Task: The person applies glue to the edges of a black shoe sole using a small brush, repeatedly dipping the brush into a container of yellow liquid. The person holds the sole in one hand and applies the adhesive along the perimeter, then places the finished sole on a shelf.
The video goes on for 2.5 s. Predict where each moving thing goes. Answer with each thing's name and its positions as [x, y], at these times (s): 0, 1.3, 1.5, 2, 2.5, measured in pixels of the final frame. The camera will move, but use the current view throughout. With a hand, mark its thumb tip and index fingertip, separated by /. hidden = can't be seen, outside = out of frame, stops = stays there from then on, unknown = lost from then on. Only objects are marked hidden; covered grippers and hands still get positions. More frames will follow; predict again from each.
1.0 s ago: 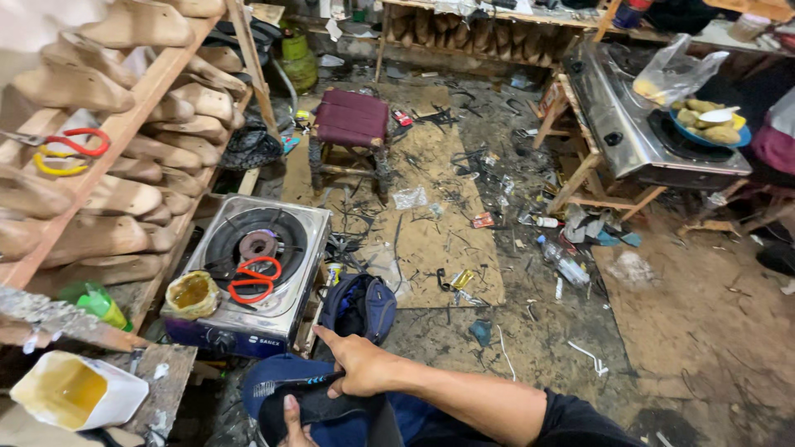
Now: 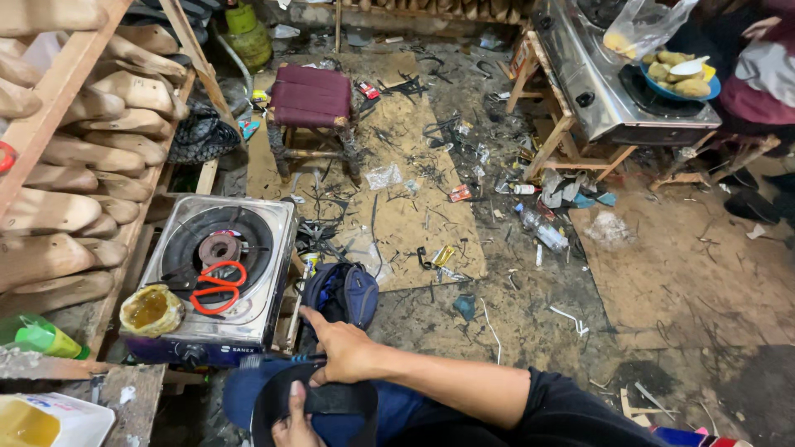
black shoe sole piece: [318, 402] [281, 417] [286, 412] outside outside
left hand: [297, 383]/[300, 381] [280, 394]/[286, 389] [273, 394]/[285, 400] [279, 417]/[273, 404] [253, 442]/[231, 439]
right hand: [316, 385]/[304, 307] [300, 395]/[292, 307] [299, 394]/[293, 301] [264, 410]/[233, 329] [238, 333]/[219, 309]

